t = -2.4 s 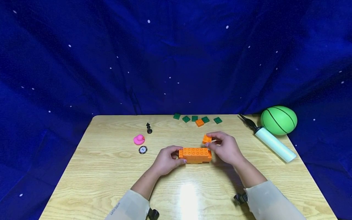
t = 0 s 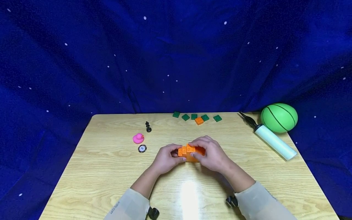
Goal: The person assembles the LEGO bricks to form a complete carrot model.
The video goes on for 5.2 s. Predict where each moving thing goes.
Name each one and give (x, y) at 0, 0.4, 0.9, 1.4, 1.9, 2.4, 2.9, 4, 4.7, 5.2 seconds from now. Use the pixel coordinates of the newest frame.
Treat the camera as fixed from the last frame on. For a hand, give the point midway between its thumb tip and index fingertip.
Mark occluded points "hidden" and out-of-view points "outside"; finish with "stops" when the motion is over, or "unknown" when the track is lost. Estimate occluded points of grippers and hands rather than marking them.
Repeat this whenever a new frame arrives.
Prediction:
small orange LEGO brick: (199, 121) (199, 121) (199, 121) (199, 121) (199, 121) (199, 121) (199, 121) (200, 124) (201, 126) (202, 129)
right hand: (191, 147) (191, 148) (197, 140) (201, 132) (202, 128) (201, 123) (201, 121) (201, 124) (203, 125) (203, 128)

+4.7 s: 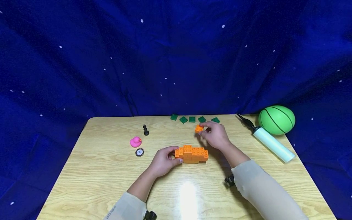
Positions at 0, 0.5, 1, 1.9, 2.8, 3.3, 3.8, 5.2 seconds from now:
small orange LEGO brick: (199, 129) (200, 132) (200, 138) (197, 149) stops
right hand: (201, 128) (201, 131) (201, 137) (198, 147) (198, 148) (197, 149) (198, 147) (211, 128)

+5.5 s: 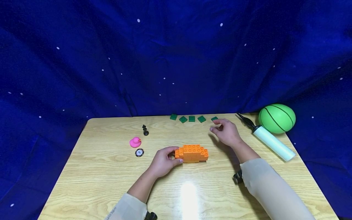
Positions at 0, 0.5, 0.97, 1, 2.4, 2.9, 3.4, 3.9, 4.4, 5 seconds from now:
small green LEGO brick: (215, 119) (215, 120) (215, 120) (215, 120) (215, 126) (211, 129) (208, 133) (206, 137) (204, 143) (202, 148)
right hand: (212, 124) (214, 120) (216, 119) (216, 119) (215, 125) (211, 128) (209, 132) (206, 136) (204, 142) (201, 147)

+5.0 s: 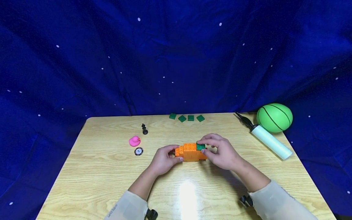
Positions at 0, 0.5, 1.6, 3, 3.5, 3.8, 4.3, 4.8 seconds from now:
right hand: (200, 146) (201, 146) (201, 139) (204, 124) (204, 121) (203, 121) (202, 118) (201, 118)

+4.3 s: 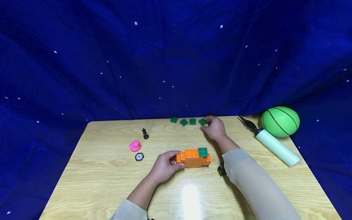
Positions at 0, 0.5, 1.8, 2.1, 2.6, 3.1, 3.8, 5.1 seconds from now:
small green LEGO brick: (203, 122) (202, 122) (203, 126) (203, 127) (200, 129) (198, 135) (194, 149) (195, 153)
right hand: (204, 122) (203, 122) (205, 126) (205, 127) (201, 130) (199, 136) (196, 150) (195, 152)

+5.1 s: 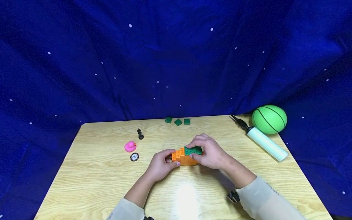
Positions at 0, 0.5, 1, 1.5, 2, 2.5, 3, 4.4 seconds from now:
left hand: (181, 155) (181, 155) (181, 155) (181, 155) (181, 155) (181, 155) (180, 156) (177, 135)
right hand: (190, 150) (189, 150) (190, 150) (190, 150) (194, 150) (201, 156) stops

